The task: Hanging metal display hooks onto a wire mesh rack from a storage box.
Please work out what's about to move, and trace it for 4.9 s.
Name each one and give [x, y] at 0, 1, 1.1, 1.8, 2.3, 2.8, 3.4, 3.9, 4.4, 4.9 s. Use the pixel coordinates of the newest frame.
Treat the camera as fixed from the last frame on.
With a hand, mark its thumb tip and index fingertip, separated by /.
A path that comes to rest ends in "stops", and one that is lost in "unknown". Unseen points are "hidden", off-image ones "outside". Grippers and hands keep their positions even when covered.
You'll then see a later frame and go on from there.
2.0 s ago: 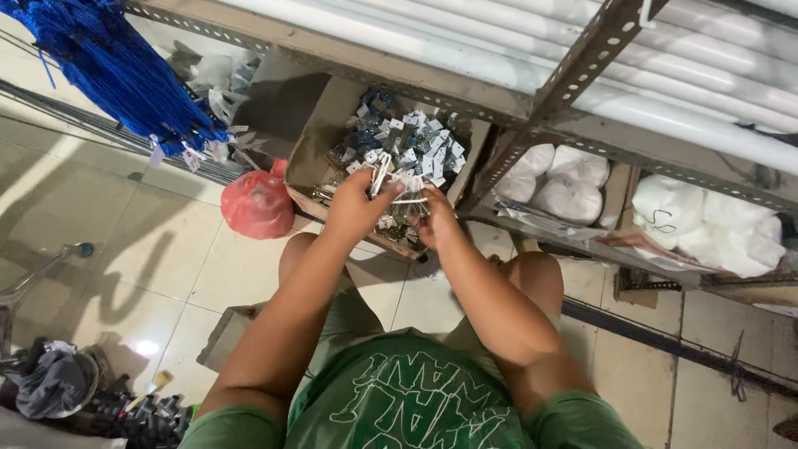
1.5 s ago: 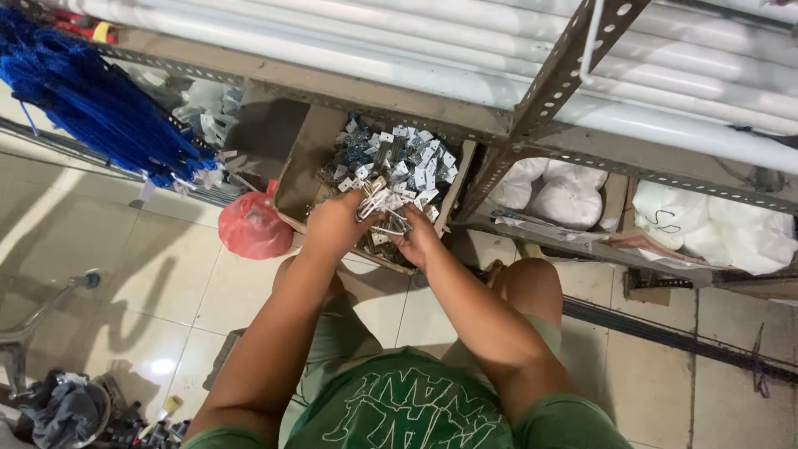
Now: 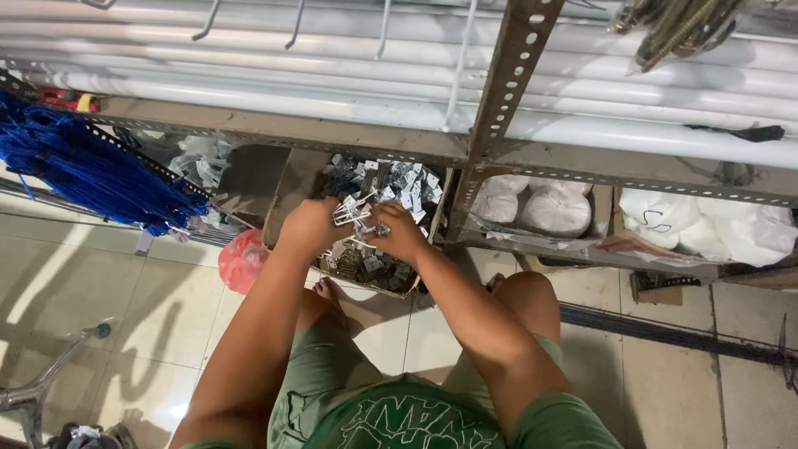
bunch of white wire display hooks: [354, 217] [327, 257] [331, 252] [314, 254] [332, 250] [361, 241] [371, 238] [369, 237] [324, 236] [337, 287]
bundle of short brass screw packets: hidden outside outside [791, 179] [420, 234] [378, 238] [379, 251] hidden hidden hidden
left hand: [351, 231]/[334, 221] [332, 258]/[318, 264] [336, 253]/[317, 262] [315, 267]/[314, 254] [345, 246]/[341, 223] [364, 247]/[352, 236] [363, 244]/[353, 226] [363, 248]/[349, 229] [333, 245]/[323, 236] [349, 273]/[364, 270]
right hand: [365, 237]/[370, 226] outside outside outside [434, 219]/[428, 215] [386, 228]/[386, 220] [372, 246]/[372, 221] [366, 247]/[370, 225] [371, 245]/[375, 212] [437, 245]/[433, 238]

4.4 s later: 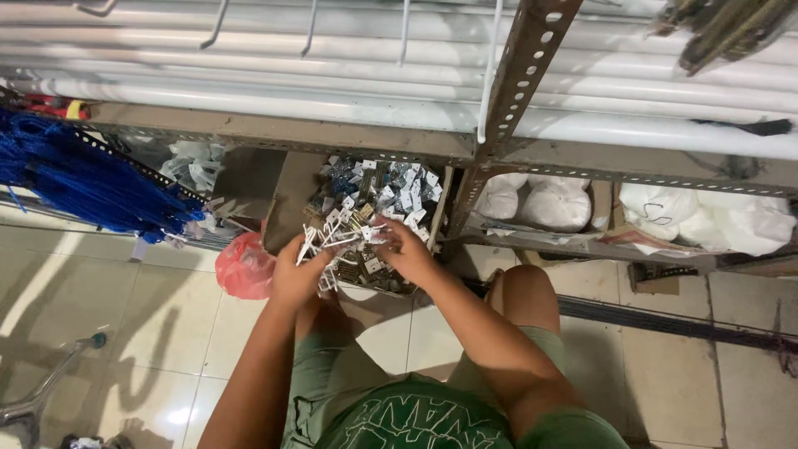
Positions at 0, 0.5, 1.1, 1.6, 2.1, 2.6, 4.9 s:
bunch of white wire display hooks: [327, 242] [342, 294] [328, 300] [335, 295] [335, 298] [332, 305] hidden
bundle of long screw packets with white labels: [723, 27] [723, 27] [723, 27] outside outside outside [329, 330]
left hand: [337, 251]/[326, 241] [354, 279]/[369, 275] [335, 291]/[348, 290] [344, 290]/[349, 291] [346, 293]/[349, 295] [340, 299]/[350, 295] unknown
right hand: [375, 249]/[378, 216] [447, 250]/[444, 243] outside outside unknown

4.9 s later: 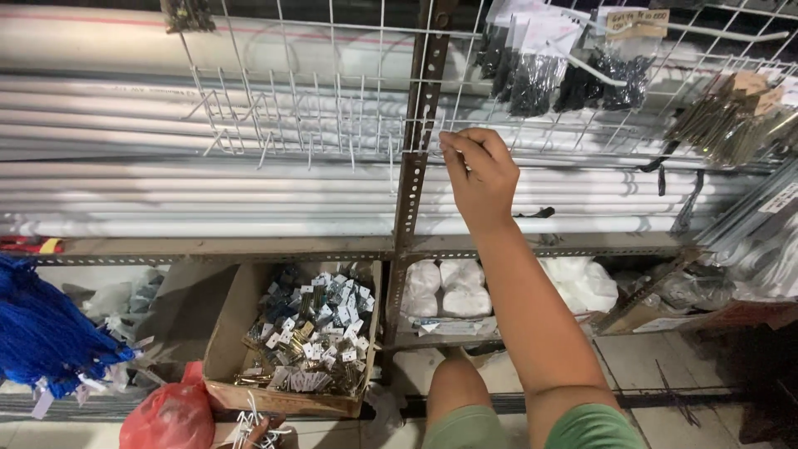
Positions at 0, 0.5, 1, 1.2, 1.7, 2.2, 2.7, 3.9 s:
bunch of white wire display hooks: hidden hidden [293, 398] [340, 354] [388, 338] [398, 352] [393, 345] [354, 356]
single white wire display hook: [446, 147] [417, 141] [412, 145] stops
single white wire display hook: hidden hidden hidden hidden [420, 328] [433, 325] [437, 326] [463, 149]
right hand: [448, 142]/[444, 138] [436, 155]/[431, 154] [404, 255]/[408, 240] [372, 361]/[359, 329] [426, 332]/[423, 320] [438, 319]/[433, 318] [453, 307]/[448, 305] [461, 160]/[461, 157]

